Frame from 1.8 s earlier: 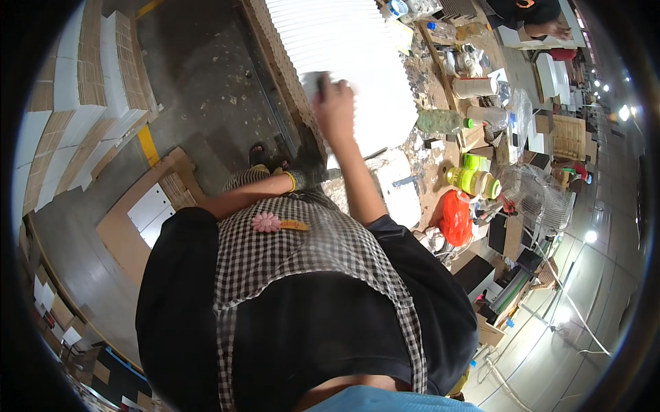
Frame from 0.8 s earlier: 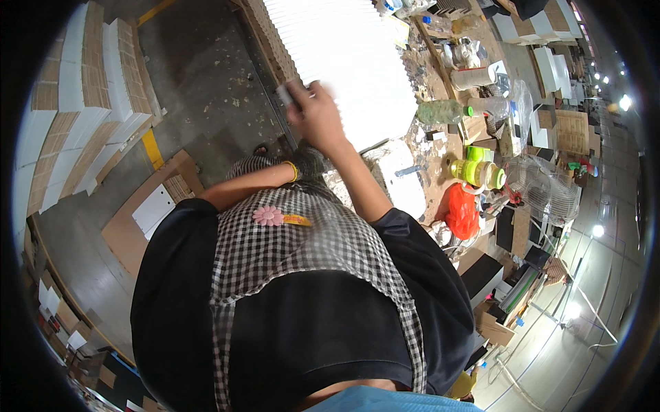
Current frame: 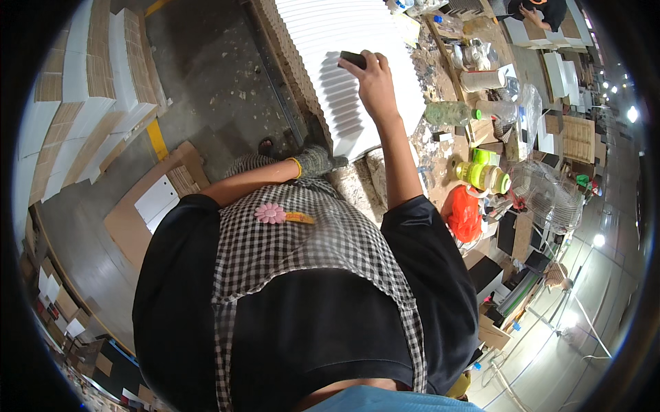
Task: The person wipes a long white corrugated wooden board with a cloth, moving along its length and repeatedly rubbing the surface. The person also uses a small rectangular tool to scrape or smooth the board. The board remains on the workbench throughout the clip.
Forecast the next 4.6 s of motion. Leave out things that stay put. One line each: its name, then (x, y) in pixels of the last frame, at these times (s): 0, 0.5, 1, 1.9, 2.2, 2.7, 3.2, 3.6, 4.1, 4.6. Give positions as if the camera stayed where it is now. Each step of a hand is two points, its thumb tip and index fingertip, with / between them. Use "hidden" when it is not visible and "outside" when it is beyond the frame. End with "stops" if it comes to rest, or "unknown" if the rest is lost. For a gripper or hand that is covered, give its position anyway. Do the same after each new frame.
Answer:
small dark rectangular sanding block: (353, 60) (324, 77) (335, 88) (324, 103) (370, 86) (311, 101) (332, 99) (361, 93) (379, 94) (358, 108)
left hand: (347, 165)/(320, 160) (350, 162)/(338, 136) (343, 164)/(333, 146) (341, 163)/(329, 143) (340, 165)/(324, 154) (337, 161)/(325, 137) (344, 164)/(335, 145) (334, 169)/(340, 158) (339, 167)/(324, 154) (330, 159)/(329, 139)
right hand: (355, 73)/(334, 61) (341, 88)/(320, 77) (344, 100)/(332, 83) (327, 116)/(326, 91) (361, 102)/(359, 82) (322, 119)/(308, 100) (352, 107)/(325, 99) (366, 103)/(348, 92) (369, 106)/(366, 89) (344, 123)/(353, 100)

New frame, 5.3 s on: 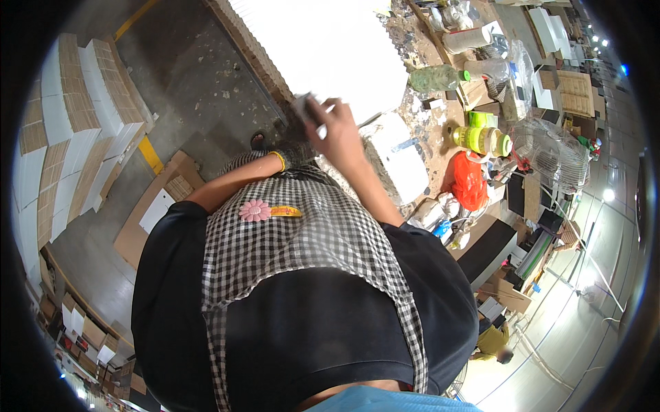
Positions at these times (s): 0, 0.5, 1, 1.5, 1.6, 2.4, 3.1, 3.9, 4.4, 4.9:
small dark rectangular sanding block: (307, 109) (325, 86) (305, 80) (313, 78) (355, 62) (320, 89) (336, 90) (327, 108) (314, 121) (352, 113)
left hand: (329, 149)/(311, 132) (318, 135)/(320, 126) (324, 134)/(319, 118) (332, 147)/(320, 135) (325, 158)/(313, 148) (331, 146)/(318, 124) (331, 149)/(318, 125) (332, 144)/(318, 127) (332, 145)/(318, 124) (316, 151)/(315, 139)
right hand: (316, 119)/(321, 91) (314, 103)/(326, 76) (327, 93)/(302, 78) (331, 86)/(308, 82) (351, 73)/(334, 63) (335, 105)/(307, 97) (346, 107)/(322, 99) (349, 113)/(327, 109) (320, 140)/(320, 113) (351, 129)/(348, 108)

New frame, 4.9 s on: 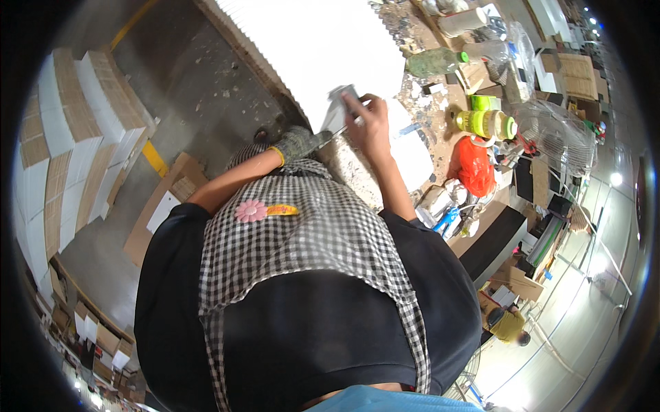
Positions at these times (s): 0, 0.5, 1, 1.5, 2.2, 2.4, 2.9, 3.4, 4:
small dark rectangular sanding block: (350, 101) (404, 68) (404, 53) (402, 44) (332, 65) (400, 30) (398, 40) (384, 40) (403, 26)
left hand: (317, 143)/(317, 131) (317, 144)/(302, 141) (312, 140)/(308, 133) (312, 138)/(309, 131) (307, 141)/(311, 133) (298, 141)/(318, 131) (299, 141)/(318, 129) (304, 146)/(311, 136) (298, 143)/(318, 133)
right hand: (350, 118)/(345, 95) (396, 82)/(397, 60) (395, 64)/(397, 44) (393, 57)/(393, 41) (341, 74)/(329, 56) (388, 39)/(383, 30) (386, 50)/(382, 37) (379, 54)/(374, 36) (390, 33)/(387, 20)

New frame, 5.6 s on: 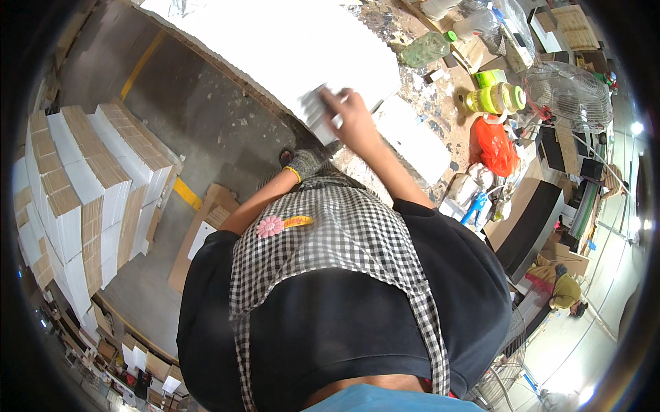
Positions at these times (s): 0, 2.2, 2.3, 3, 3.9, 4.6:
small dark rectangular sanding block: (327, 100) (229, 14) (229, 15) outside outside (343, 3)
left hand: (323, 147)/(315, 135) (218, 31)/(216, 11) (219, 32)/(218, 12) (245, 8)/outside outside (237, 7)/outside
right hand: (327, 118)/(322, 91) (373, 11)/(370, 7) (374, 12)/(371, 8) (375, 10)/(377, 8) outside outside

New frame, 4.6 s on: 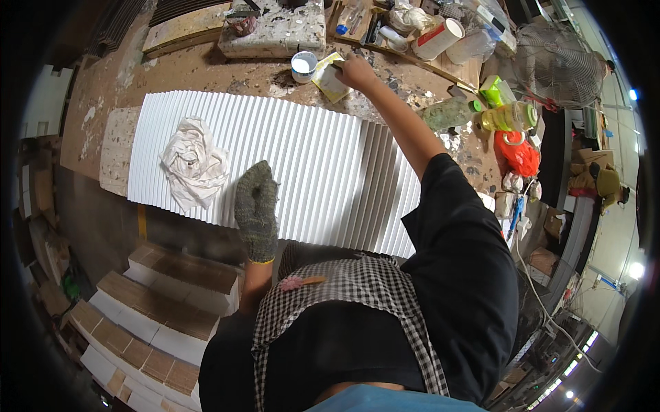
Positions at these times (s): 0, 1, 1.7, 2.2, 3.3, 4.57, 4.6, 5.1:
small dark rectangular sanding block: (331, 76) (369, 74) (481, 173) (417, 182) (395, 203) (372, 198) (375, 181) (385, 149)
left hand: (269, 184)/(260, 166) (270, 204)/(266, 184) (351, 254)/(325, 241) (385, 237)/(388, 215) (395, 219)/(389, 206) (393, 224)/(386, 210) (393, 225)/(387, 211) (394, 229)/(391, 214)
right hand: (336, 70)/(336, 65) (385, 68)/(373, 74) (485, 177)/(475, 166) (423, 189)/(416, 168) (393, 212)/(388, 198) (379, 205)/(366, 203) (380, 191)/(368, 188) (386, 158)/(376, 152)

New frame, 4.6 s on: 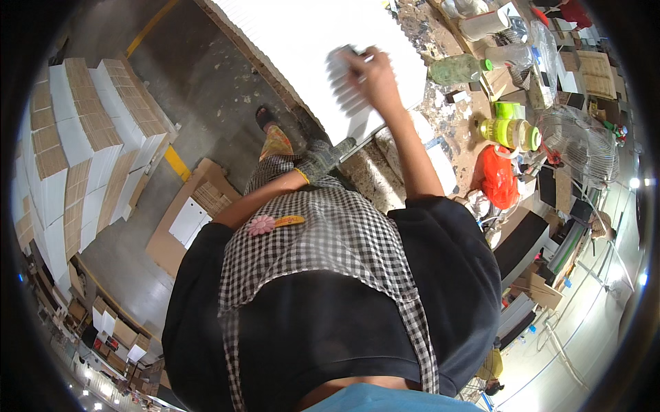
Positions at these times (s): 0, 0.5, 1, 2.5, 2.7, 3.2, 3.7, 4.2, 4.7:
small dark rectangular sanding block: (353, 57) (382, 40) (372, 63) (397, 57) (412, 43) (420, 43) (424, 52) (432, 54) (340, 106)
left hand: (335, 150)/(339, 133) (333, 152)/(341, 134) (328, 155)/(339, 137) (320, 153)/(341, 135) (320, 151)/(343, 137) (325, 156)/(340, 139) (325, 153)/(338, 135) (328, 150)/(335, 130) (337, 150)/(331, 136)
right hand: (349, 73)/(342, 56) (377, 51)/(371, 35) (368, 78)/(363, 70) (390, 67)/(387, 56) (406, 52)/(406, 35) (413, 51)/(411, 33) (422, 56)/(422, 40) (430, 60)/(430, 42) (339, 124)/(335, 96)

